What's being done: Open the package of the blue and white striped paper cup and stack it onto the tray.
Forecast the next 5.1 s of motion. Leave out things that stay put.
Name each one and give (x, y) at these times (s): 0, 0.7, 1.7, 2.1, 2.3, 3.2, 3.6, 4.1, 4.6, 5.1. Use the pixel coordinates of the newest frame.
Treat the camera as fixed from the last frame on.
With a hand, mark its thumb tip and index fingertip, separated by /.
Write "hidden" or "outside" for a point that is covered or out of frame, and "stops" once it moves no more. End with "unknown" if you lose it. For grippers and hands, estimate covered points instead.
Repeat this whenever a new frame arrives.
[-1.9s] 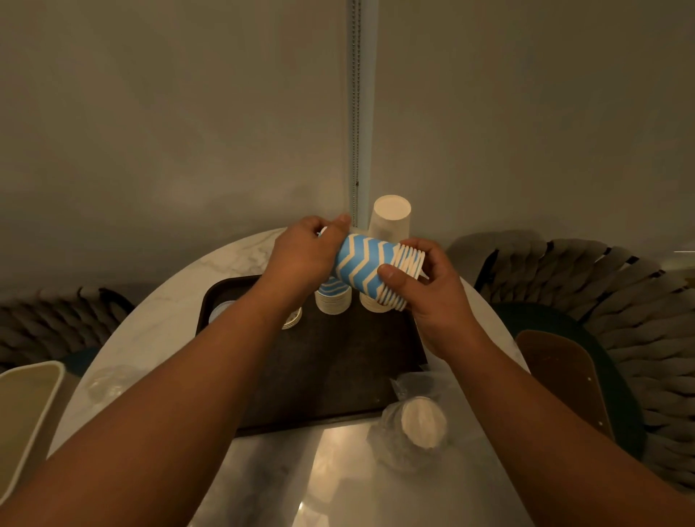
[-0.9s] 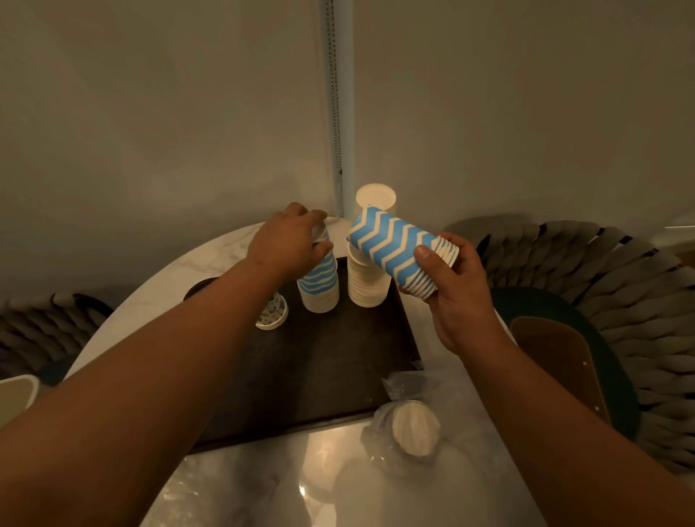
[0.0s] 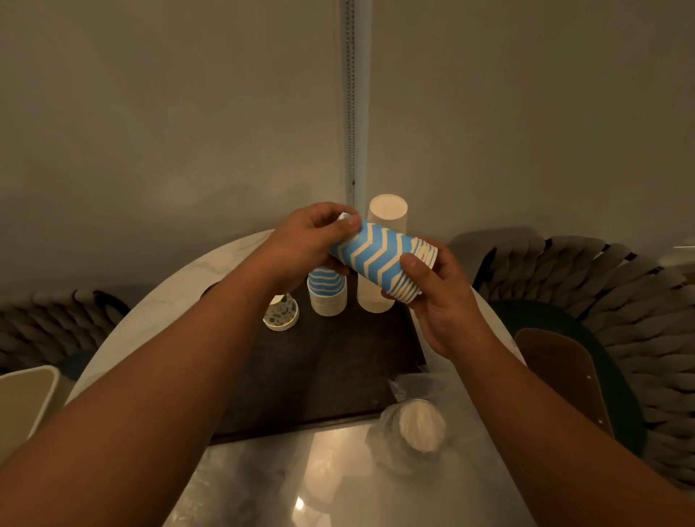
stack of blue and white striped paper cups: (386, 261) (408, 245) (382, 249) (390, 260) (407, 245) (402, 252) (376, 252) (401, 244) (400, 247) (377, 246)
blue and white striped paper cup: (364, 250) (322, 224) (323, 276) (323, 276) (323, 276) hidden hidden hidden hidden hidden
blue and white striped paper cup: hidden hidden (361, 237) (344, 238) (321, 202) (327, 276) (327, 276) (327, 276) hidden hidden
blue and white striped paper cup: hidden hidden hidden hidden hidden hidden (357, 244) (321, 224) (330, 270) (325, 280)
left hand: (356, 220)/(362, 218) (331, 181)/(315, 168) (355, 212)/(356, 209) (322, 182)/(325, 217) (309, 155)/(296, 160) (338, 206)/(324, 192) (350, 206)/(353, 226) (335, 196)/(311, 168) (345, 256)/(328, 223) (353, 211)/(355, 211)
right hand: (404, 261)/(408, 243) (416, 250)/(435, 236) (389, 249)/(406, 233) (381, 267)/(406, 238) (413, 251)/(437, 234) (410, 255)/(432, 238) (382, 263)/(402, 235) (411, 257)/(434, 236) (419, 263)/(431, 237) (384, 265)/(405, 234)

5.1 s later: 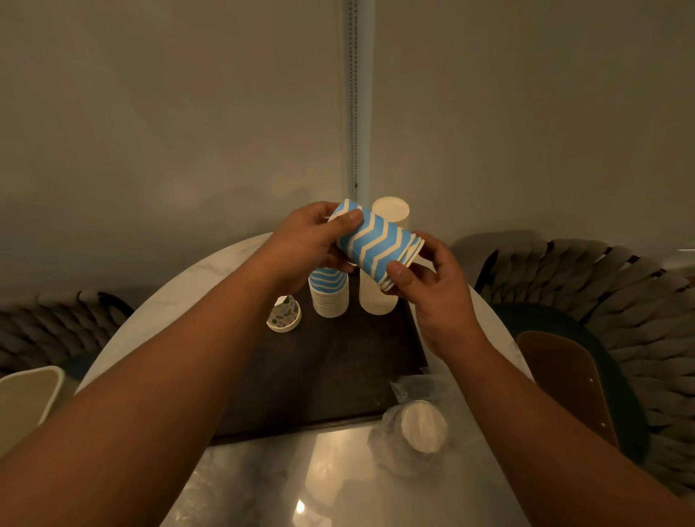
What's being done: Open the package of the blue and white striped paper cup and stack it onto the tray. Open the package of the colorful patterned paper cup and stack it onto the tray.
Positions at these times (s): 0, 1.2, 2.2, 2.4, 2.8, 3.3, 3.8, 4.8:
stack of blue and white striped paper cups: (380, 248) (391, 246) (329, 238) (336, 256) (335, 263) (327, 257) stops
blue and white striped paper cup: (362, 236) (329, 266) hidden hidden hidden hidden hidden hidden
stack of colorful patterned paper cups: (414, 436) (414, 436) (414, 436) (414, 436) (414, 436) (414, 436) (414, 436) (375, 505)
clear plastic cup sleeve: (401, 447) (401, 447) (401, 447) (401, 447) (401, 447) (401, 447) (401, 447) (378, 511)
left hand: (356, 213)/(357, 213) (336, 218)/(317, 193) (335, 233)/(318, 193) (339, 253)/(327, 215) (337, 264)/(320, 231) (329, 268)/(306, 212) (352, 316)/(338, 271) (388, 523)/(369, 454)
right hand: (387, 267)/(407, 237) (410, 265)/(422, 241) (319, 289)/(345, 280) (312, 292)/(338, 281) (319, 291)/(340, 286) (325, 279)/(341, 275) (412, 305)/(412, 293) (406, 512)/(389, 517)

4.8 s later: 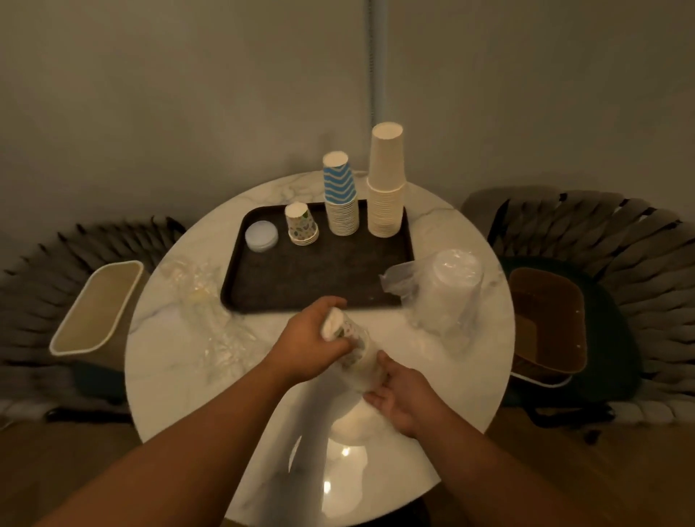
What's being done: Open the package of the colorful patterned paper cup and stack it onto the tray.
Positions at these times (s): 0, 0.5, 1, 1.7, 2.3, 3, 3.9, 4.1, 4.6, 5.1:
stack of colorful patterned paper cups: (353, 348) (261, 288) (202, 249) (238, 229) (268, 238) (302, 287) (382, 335) (374, 340) (372, 343) (368, 347)
clear plastic cup sleeve: (355, 352) (255, 286) (230, 257) (297, 235) (289, 244) (310, 289) (373, 326) (365, 322) (344, 273) (302, 234)
left hand: (354, 339)/(347, 299) (276, 290)/(274, 276) (179, 226)/(213, 237) (218, 202)/(249, 207) (196, 204)/(211, 202) (272, 252)/(256, 245) (388, 309)/(382, 296) (392, 278)/(382, 276) (351, 177)/(340, 176) (328, 138)/(311, 119)
right hand: (375, 355)/(365, 362) (286, 302)/(277, 292) (261, 283)/(272, 266) (329, 218)/(327, 220) (304, 224)/(312, 225) (307, 299)/(319, 283) (344, 351)/(375, 325) (372, 357)/(379, 339) (341, 363)/(373, 327) (324, 278)/(384, 226)

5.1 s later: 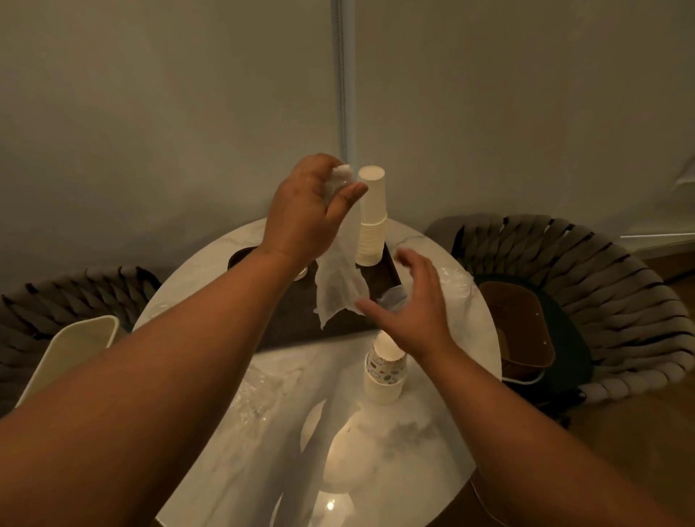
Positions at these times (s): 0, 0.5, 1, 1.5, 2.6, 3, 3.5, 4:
stack of colorful patterned paper cups: (386, 367) (386, 367) (386, 367) (386, 367) (386, 367) (386, 367) (357, 335) (277, 295)
clear plastic cup sleeve: (340, 261) (249, 236) (181, 353) (171, 384) (241, 397) stops
left hand: (362, 180)/(341, 165) (160, 166)/(165, 185) (112, 316)/(107, 316) (134, 342)/(129, 342) (231, 357)/(239, 333) (381, 396)/(364, 345) (379, 357)/(367, 337) (270, 276)/(267, 269)
right hand: (355, 299)/(397, 250) (313, 267)/(303, 265) (203, 347)/(206, 363) (180, 391)/(196, 385) (230, 421)/(253, 381) (378, 456)/(379, 442) (346, 369)/(367, 329) (263, 320)/(289, 291)

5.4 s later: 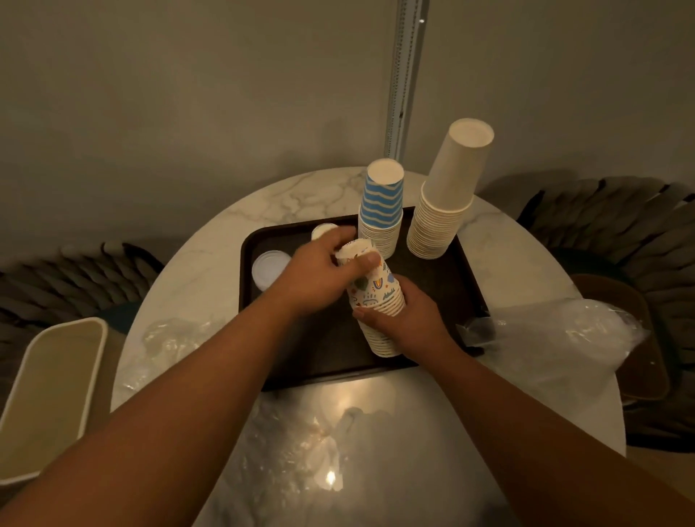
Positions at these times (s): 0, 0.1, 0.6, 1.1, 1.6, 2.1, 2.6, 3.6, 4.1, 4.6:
stack of colorful patterned paper cups: (376, 298) (373, 301) (379, 303) (388, 300) (385, 298) (370, 301) (391, 300) stops
colorful patterned paper cup: (366, 274) (361, 284) (316, 204) (339, 242) (333, 248) (333, 248) (333, 248) hidden hidden hidden
colorful patterned paper cup: hidden hidden hidden hidden hidden (361, 284) (329, 219) (335, 248) (335, 248) hidden
colorful patterned paper cup: hidden hidden hidden hidden hidden hidden hidden (384, 280) (327, 214) (332, 246)
left hand: (372, 253)/(357, 229) (367, 263)/(356, 248) (321, 184)/(298, 174) (341, 248)/(323, 216) (336, 226)/(312, 184) (358, 254)/(345, 251) (337, 209)/(313, 176) (389, 261)/(374, 248) (340, 204)/(313, 182) (344, 228)/(307, 194)
right hand: (354, 312)/(374, 279) (350, 317)/(371, 282) (359, 320)/(384, 287) (371, 315)/(393, 285) (370, 311)/(389, 283) (349, 321)/(366, 285) (368, 316)/(396, 285) (362, 320)/(388, 287) stops

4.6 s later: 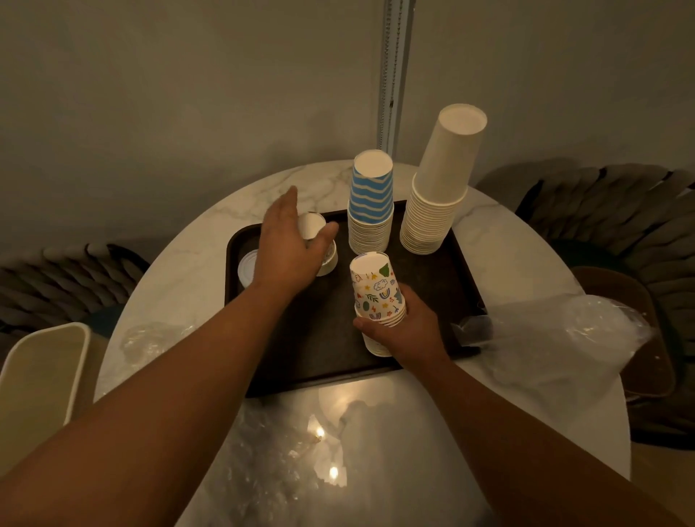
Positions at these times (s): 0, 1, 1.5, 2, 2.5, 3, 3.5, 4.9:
colorful patterned paper cup: hidden (303, 192) (314, 234) (310, 241) (310, 241) hidden hidden hidden
colorful patterned paper cup: hidden hidden hidden (373, 288) (303, 189) (316, 233) (310, 235) hidden
colorful patterned paper cup: hidden hidden hidden hidden hidden hidden (367, 287) (310, 232)
left hand: (331, 224)/(292, 189) (319, 187)/(285, 155) (327, 235)/(297, 192) (383, 276)/(362, 251) (314, 177)/(282, 147) (324, 219)/(300, 187) (373, 274)/(357, 261) (374, 271)/(359, 260)

